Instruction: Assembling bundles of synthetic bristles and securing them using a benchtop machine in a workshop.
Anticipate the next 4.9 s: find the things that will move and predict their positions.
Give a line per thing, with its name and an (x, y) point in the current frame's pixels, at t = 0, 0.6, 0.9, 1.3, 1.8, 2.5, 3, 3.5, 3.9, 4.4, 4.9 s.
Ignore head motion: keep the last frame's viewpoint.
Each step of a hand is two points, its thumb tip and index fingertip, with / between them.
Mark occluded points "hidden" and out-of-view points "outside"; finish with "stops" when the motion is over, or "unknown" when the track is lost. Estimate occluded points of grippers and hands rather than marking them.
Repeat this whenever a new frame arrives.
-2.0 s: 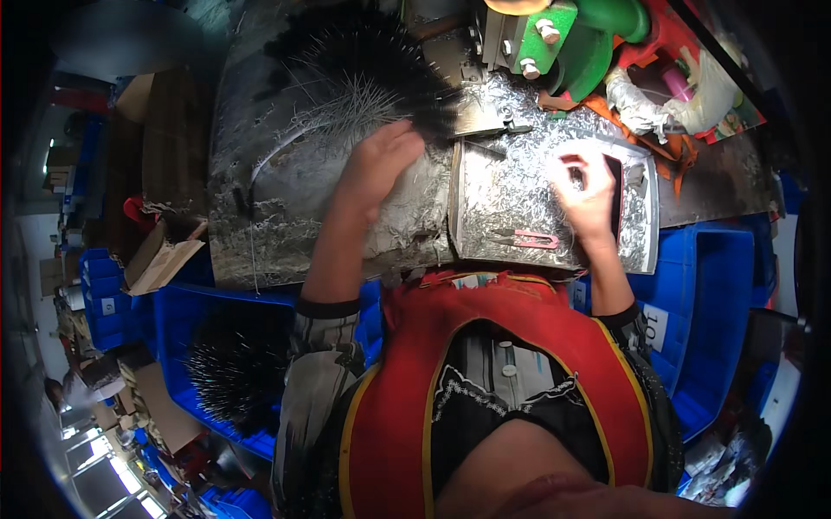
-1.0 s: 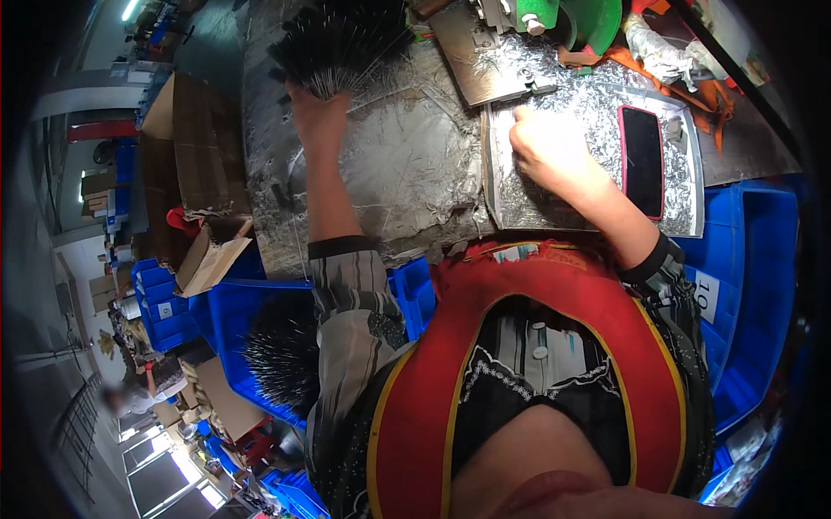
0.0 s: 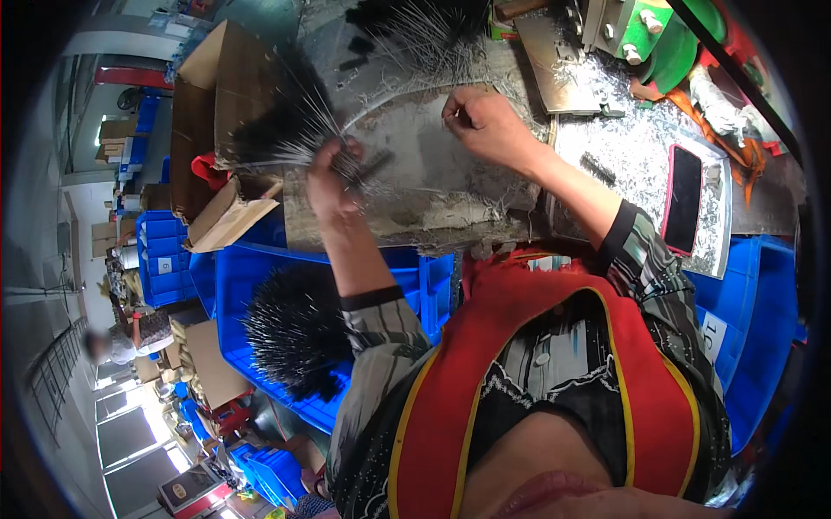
small bundle of black wire-stem brushes: (296, 127) (320, 152) (384, 129) (381, 140) (261, 156) (306, 164) (311, 154) (315, 168) stops
large bundle of black wire-stem brushes: (422, 26) (422, 26) (422, 26) (422, 26) (422, 26) (422, 26) (422, 26) (422, 26) (422, 26) (414, 24) (405, 13)
left hand: (335, 141)/(337, 118) (351, 158)/(349, 135) (436, 146)/(422, 128) (447, 155)/(432, 141) (308, 172)/(286, 172) (309, 181)/(275, 175) (353, 161)/(345, 146) (487, 149)/(494, 120) (457, 102)/(453, 85) (380, 53)/(380, 50) (420, 25)/(420, 28)
right hand: (453, 117)/(456, 115) (482, 105)/(487, 115) (456, 155)/(460, 158) (452, 122)/(435, 74) (427, 87)/(444, 88) (359, 129)/(382, 133) (415, 207)/(427, 200) (583, 160)/(594, 161) (514, 88)/(527, 119) (459, 52)/(458, 47) (425, 68)/(428, 61)

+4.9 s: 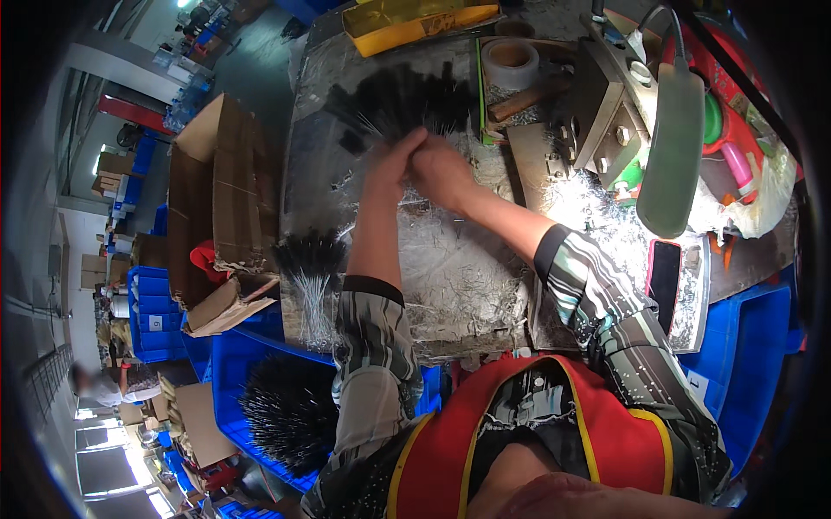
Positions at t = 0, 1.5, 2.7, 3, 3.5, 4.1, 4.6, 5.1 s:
large bundle of black wire-stem brushes: (396, 114) (289, 167) (360, 218) (353, 209) (428, 194) (388, 205) (358, 214) (388, 207)
left hand: (411, 129)/(410, 129) (363, 174)/(347, 174) (406, 231)/(412, 228) (444, 247)/(420, 234) (453, 244)/(440, 228) (434, 237)/(415, 227) (419, 240)/(409, 236) (445, 245)/(436, 240)
right hand: (415, 176)/(418, 167) (404, 169)/(408, 170) (528, 273)/(533, 272) (450, 272)/(469, 242) (406, 197)/(389, 151) (438, 195)/(431, 172) (356, 249)/(349, 208) (362, 230)/(384, 210)

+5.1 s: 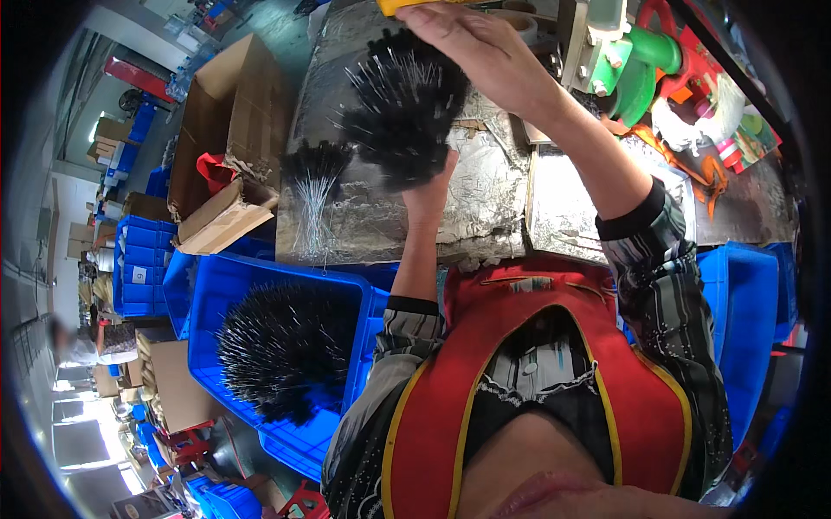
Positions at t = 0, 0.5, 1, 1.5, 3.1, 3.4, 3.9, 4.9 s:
large bundle of black wire-stem brushes: (405, 114) (429, 159) (453, 160) (379, 157) (434, 185) (470, 184) (465, 142) (510, 139)
red handwheel with cloth-wrapped handle: (686, 84) (686, 84) (686, 84) (686, 84) (686, 84) (686, 84) (686, 84) (709, 87)
left hand: (452, 155)/(444, 149) (460, 161)/(444, 145) (420, 162)/(432, 146) (439, 163)/(429, 163) (399, 140)/(403, 119) (472, 156)/(467, 126) (478, 110)/(472, 86) (491, 113)/(490, 105)
right hand: (417, 38)/(424, 54) (394, 117)/(418, 105) (421, 98)/(447, 107) (468, 78)/(472, 42) (388, 140)/(403, 127) (428, 114)/(444, 110) (479, 105)/(488, 87) (693, 121)/(690, 122)

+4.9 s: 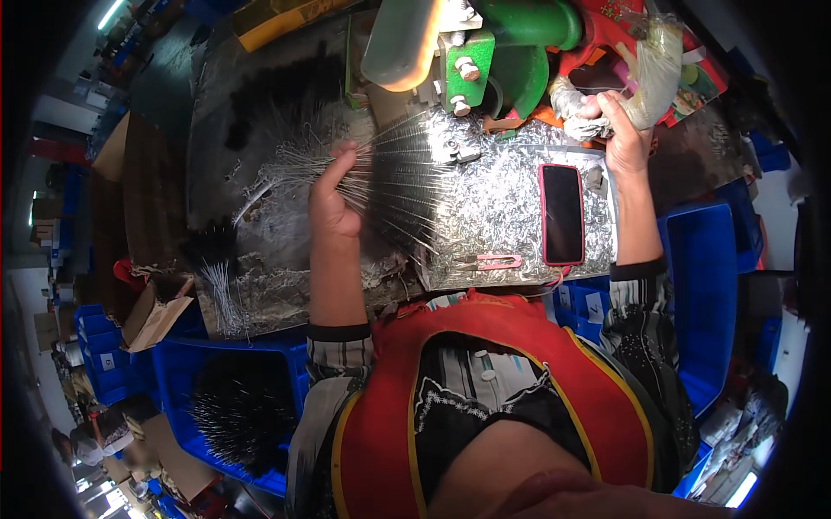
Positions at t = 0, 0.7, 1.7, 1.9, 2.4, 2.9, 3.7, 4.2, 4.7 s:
large bundle of black wire-stem brushes: (379, 175) (384, 163) (388, 157) (389, 154) (389, 159) (389, 158) (395, 148) (393, 147) (389, 154)
left hand: (350, 154)/(350, 143) (363, 135)/(359, 126) (365, 126)/(357, 119) (365, 126)/(357, 120) (363, 131)/(357, 125) (365, 127)/(357, 122) (366, 122)/(354, 118) (359, 115)/(350, 115) (367, 116)/(359, 112)
right hand: (605, 97)/(601, 99) (615, 84)/(623, 114) (626, 70)/(641, 101) (607, 95)/(608, 115) (618, 77)/(630, 107) (618, 84)/(624, 106) (603, 95)/(602, 93) (624, 58)/(642, 92) (610, 80)/(621, 109)

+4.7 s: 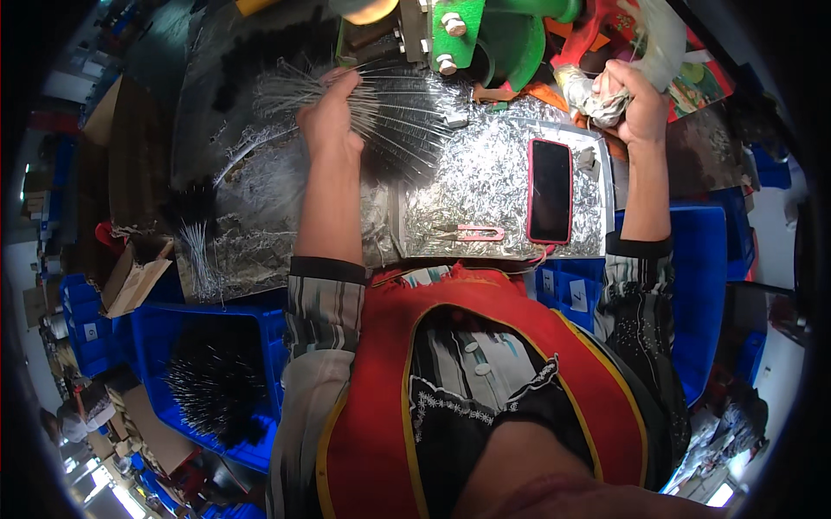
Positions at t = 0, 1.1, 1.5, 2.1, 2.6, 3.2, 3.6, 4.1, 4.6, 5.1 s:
left hand: (358, 74)/(350, 71) (347, 82)/(337, 80) (364, 86)/(358, 74) (351, 88)/(338, 79) (351, 83)/(338, 76) (353, 84)/(342, 77) (351, 81)/(345, 75) (347, 91)/(352, 89) (350, 84)/(350, 81) (352, 82)/(349, 78)
right hand: (614, 61)/(623, 91) (620, 62)/(622, 77) (621, 58)/(629, 88) (629, 52)/(641, 86) (617, 71)/(618, 93) (632, 49)/(648, 84) (604, 78)/(599, 79) (604, 77)/(598, 93) (623, 59)/(633, 93) (613, 72)/(612, 87)

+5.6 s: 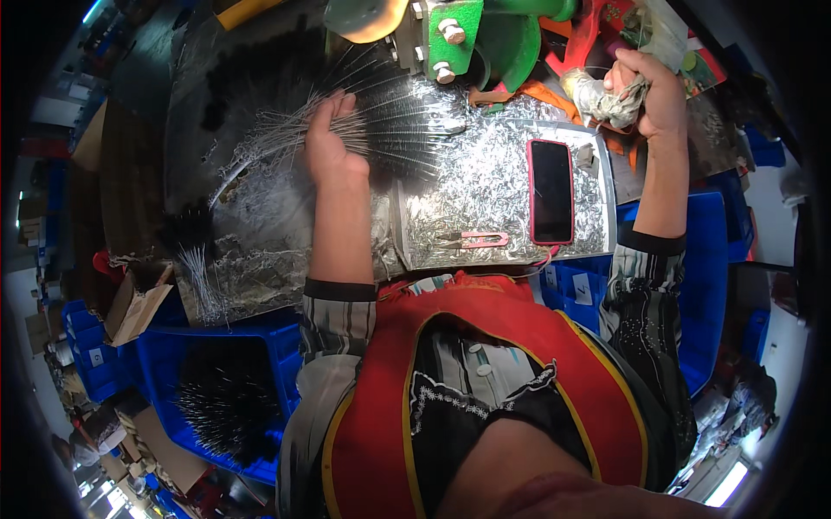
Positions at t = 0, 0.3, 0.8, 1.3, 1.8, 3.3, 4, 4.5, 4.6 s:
left hand: (331, 100)/(331, 93) (325, 98)/(326, 95) (352, 113)/(351, 106) (347, 107)/(339, 99) (346, 103)/(338, 98) (347, 99)/(337, 93) (341, 96)/(333, 92) (355, 112)/(348, 104) (354, 110)/(347, 102)
right hand: (623, 46)/(638, 83) (602, 68)/(600, 77) (591, 73)/(587, 79) (618, 52)/(630, 83) (613, 62)/(615, 84) (623, 45)/(635, 78) (621, 46)/(631, 76) (593, 71)/(588, 86) (594, 72)/(591, 90)

